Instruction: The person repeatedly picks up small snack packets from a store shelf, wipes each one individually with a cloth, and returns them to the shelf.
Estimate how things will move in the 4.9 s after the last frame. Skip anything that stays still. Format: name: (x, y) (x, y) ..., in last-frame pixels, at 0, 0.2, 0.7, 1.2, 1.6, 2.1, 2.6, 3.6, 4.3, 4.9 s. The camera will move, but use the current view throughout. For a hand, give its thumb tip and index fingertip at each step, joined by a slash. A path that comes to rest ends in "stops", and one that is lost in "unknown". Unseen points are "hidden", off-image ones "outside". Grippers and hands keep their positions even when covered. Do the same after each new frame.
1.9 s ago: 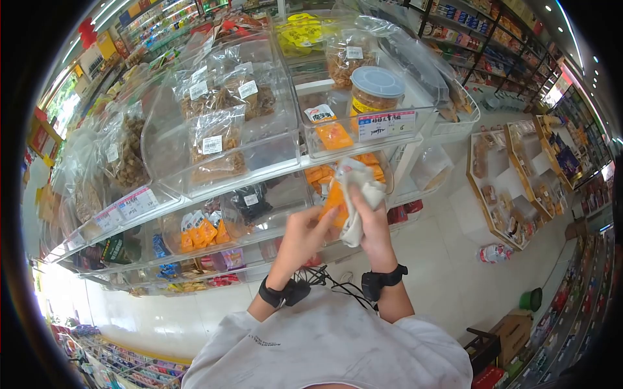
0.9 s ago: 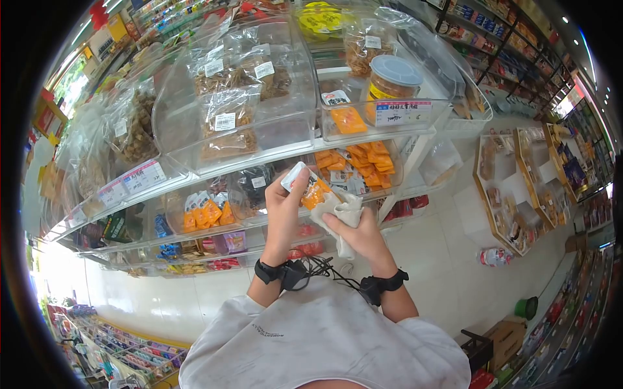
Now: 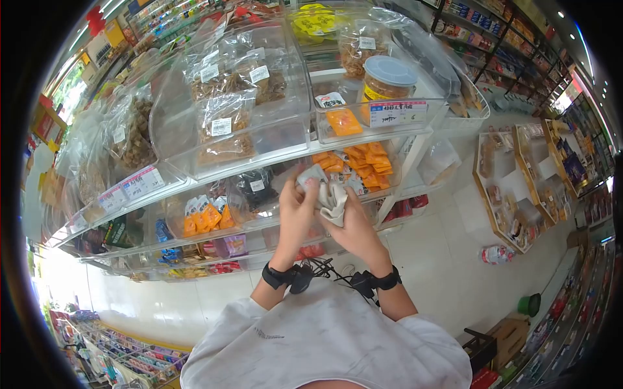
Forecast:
white cloth: (332, 201) (349, 200) (346, 208) (353, 202) (370, 189) (365, 186) (377, 192) (343, 218) (290, 221) (306, 210)
orange and white snack packet: (315, 184) (309, 191) (310, 193) (335, 183) (346, 204) (348, 202) (359, 205) (315, 192) (262, 211) (207, 206)
left hand: (317, 181)/(314, 171) (299, 173)/(306, 167) (301, 174)/(308, 169) (326, 192)/(327, 183) (343, 204)/(343, 198) (349, 217)/(351, 216) (349, 223)/(351, 223) (303, 185)/(313, 189) (252, 202)/(261, 207) (220, 209)/(210, 203)
right hand: (322, 211)/(329, 191) (344, 191)/(342, 188) (351, 188)/(340, 185) (348, 188)/(344, 185) (359, 181)/(362, 172) (355, 182)/(361, 168) (379, 173)/(373, 170) (335, 220)/(334, 207) (269, 218)/(274, 215) (294, 195)/(296, 193)

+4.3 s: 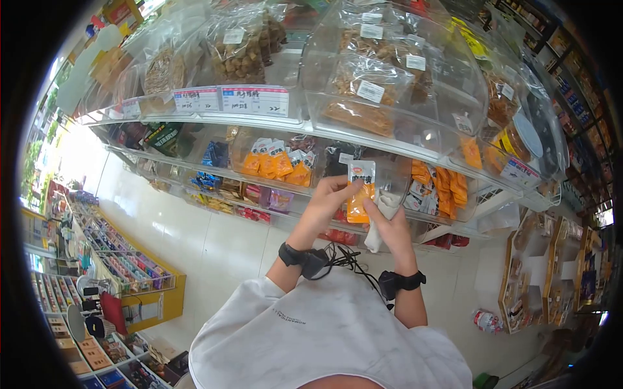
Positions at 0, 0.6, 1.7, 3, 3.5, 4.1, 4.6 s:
white cloth: (383, 214) (400, 210) (496, 262) (445, 238) (452, 222) (442, 217) (465, 227)
orange and white snack packet: (361, 192) (284, 154) hidden hidden hidden hidden hidden
orange and white snack packet: hidden hidden hidden (449, 207) (425, 192) (436, 202) (441, 228)
left hand: (360, 180)/(363, 188) (297, 163)/(288, 152) (465, 189)/(472, 169) (446, 206)/(447, 198) (420, 191)/(420, 191) (434, 201)/(433, 201) (441, 225)/(435, 224)
right hand: (367, 202)/(368, 200) (398, 191)/(396, 190) (504, 268)/(504, 252) (448, 225)/(441, 216) (468, 217)/(454, 208) (433, 217)/(436, 208) (464, 217)/(461, 211)

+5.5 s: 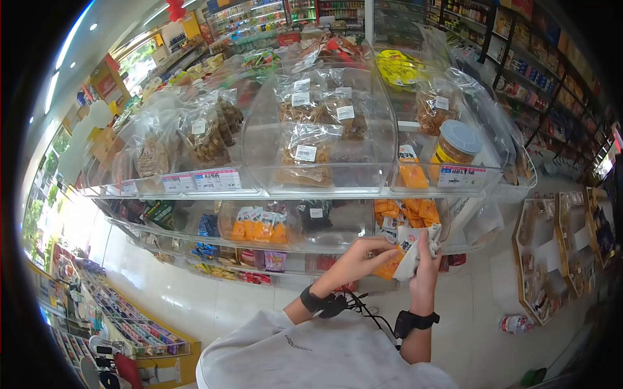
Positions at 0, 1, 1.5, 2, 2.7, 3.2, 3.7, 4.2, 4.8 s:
white cloth: (415, 250) (404, 239) (382, 237) (370, 245) (383, 235) (382, 250) (385, 254) (381, 248) (372, 252)
orange and white snack packet: (395, 257) (385, 251) (365, 241) (351, 228) (331, 220) (353, 235) (350, 233) (340, 225) (339, 228)
left hand: (394, 252)/(395, 248) (388, 249)/(385, 248) (361, 238)/(357, 234) (346, 227)/(347, 231) (320, 209)/(335, 213) (335, 211)/(363, 222) (336, 203)/(363, 215) (339, 210)/(350, 200) (340, 215)/(353, 207)
right hand: (424, 234)/(425, 229) (405, 233)/(404, 228) (380, 233)/(383, 225) (367, 239)/(368, 231) (376, 245)/(379, 233) (366, 246)/(365, 240) (375, 250)/(374, 246) (371, 253)/(376, 245) (360, 250)/(359, 246)

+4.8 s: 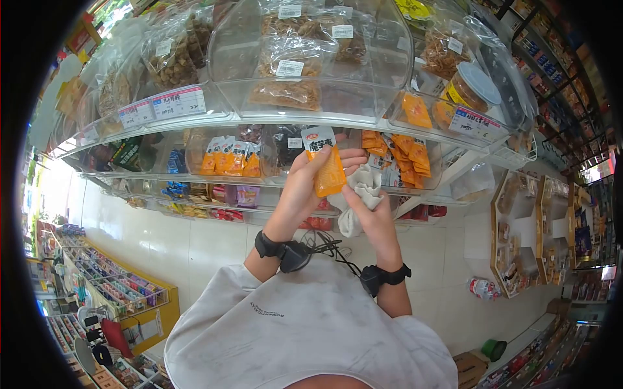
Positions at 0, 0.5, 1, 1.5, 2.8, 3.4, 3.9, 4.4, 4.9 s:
white cloth: (361, 194) (360, 197) (376, 196) (437, 213) (418, 204) (413, 206) (419, 205) (432, 195) (427, 191)
orange and white snack packet: (324, 161) (291, 158) (226, 157) hidden hidden hidden hidden hidden hidden
orange and white snack packet: hidden hidden hidden hidden (417, 174) (409, 182) (409, 185) (416, 190) (411, 181)
left hand: (327, 145)/(343, 137) (292, 152)/(297, 143) (242, 159)/(231, 153) (323, 141)/(325, 144) (410, 185)/(412, 169) (403, 191)/(399, 176) (404, 192)/(396, 177) (411, 208)/(409, 189) (399, 202)/(413, 167)
right hand: (348, 190)/(345, 185) (351, 189)/(353, 184) (369, 190)/(373, 179) (447, 208)/(447, 197) (430, 195)/(423, 186) (413, 185)/(403, 181) (436, 201)/(420, 181) (440, 183)/(436, 173) (430, 183)/(430, 172)

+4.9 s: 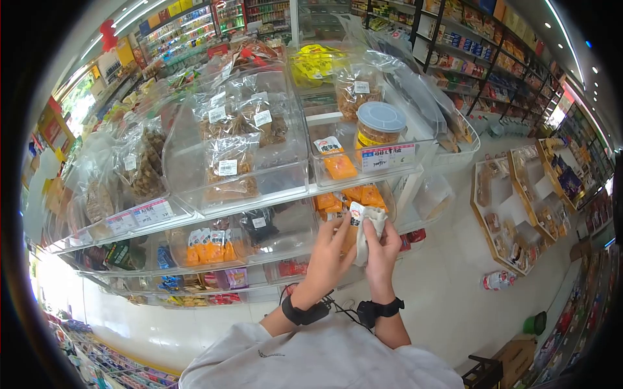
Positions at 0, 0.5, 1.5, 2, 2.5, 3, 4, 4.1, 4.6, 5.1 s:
white cloth: (370, 229) (355, 231) (357, 242) (351, 249) (340, 244) (337, 255) (349, 238) (355, 238) (340, 252) (330, 254)
orange and white snack packet: (352, 227) (344, 234) (347, 222) (332, 236) (322, 229) (330, 218) (336, 251) (339, 248) (316, 226) (312, 229)
left hand: (350, 247)/(349, 214) (344, 241)/(343, 223) (338, 234)/(338, 229) (325, 224)/(327, 221) (325, 221)/(332, 222) (325, 225)/(326, 224) (339, 251)/(332, 251) (340, 249)/(334, 248) (312, 226)/(313, 232) (308, 227)/(309, 231)
right hand: (369, 222)/(368, 212) (356, 225)/(352, 218) (353, 229)/(352, 221) (343, 242)/(341, 236) (342, 245)/(341, 231) (334, 242)/(331, 238) (351, 219)/(344, 222) (361, 216)/(351, 217) (349, 228)/(333, 232) (323, 241)/(319, 239)

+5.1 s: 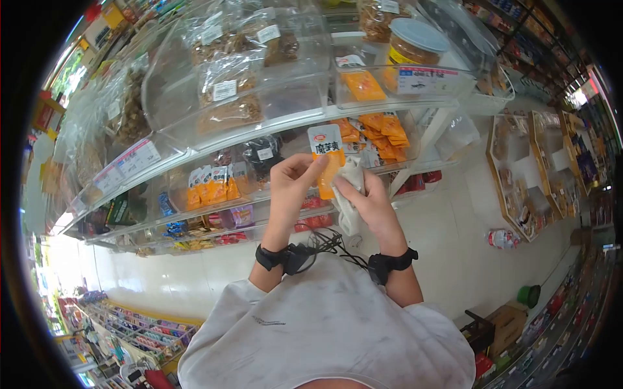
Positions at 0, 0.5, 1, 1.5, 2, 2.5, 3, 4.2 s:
white cloth: (349, 193) (311, 179) (274, 196) (323, 169) (403, 172) (449, 192) (444, 193) (409, 173)
orange and white snack packet: (329, 160) (257, 170) (225, 173) (202, 187) hidden hidden hidden hidden
left hand: (324, 158)/(325, 164) (258, 175)/(259, 169) (220, 174)/(223, 168) (219, 186)/(215, 191) (308, 166)/(315, 159) (375, 138)/(372, 121) (375, 136)/(378, 124) (390, 187)/(387, 174)
right hand: (342, 176)/(336, 173) (310, 154)/(304, 158) (276, 181)/(273, 180) (349, 150)/(330, 146) (424, 161)/(406, 149) (471, 188)/(461, 174) (463, 185)/(454, 172) (421, 153)/(412, 147)

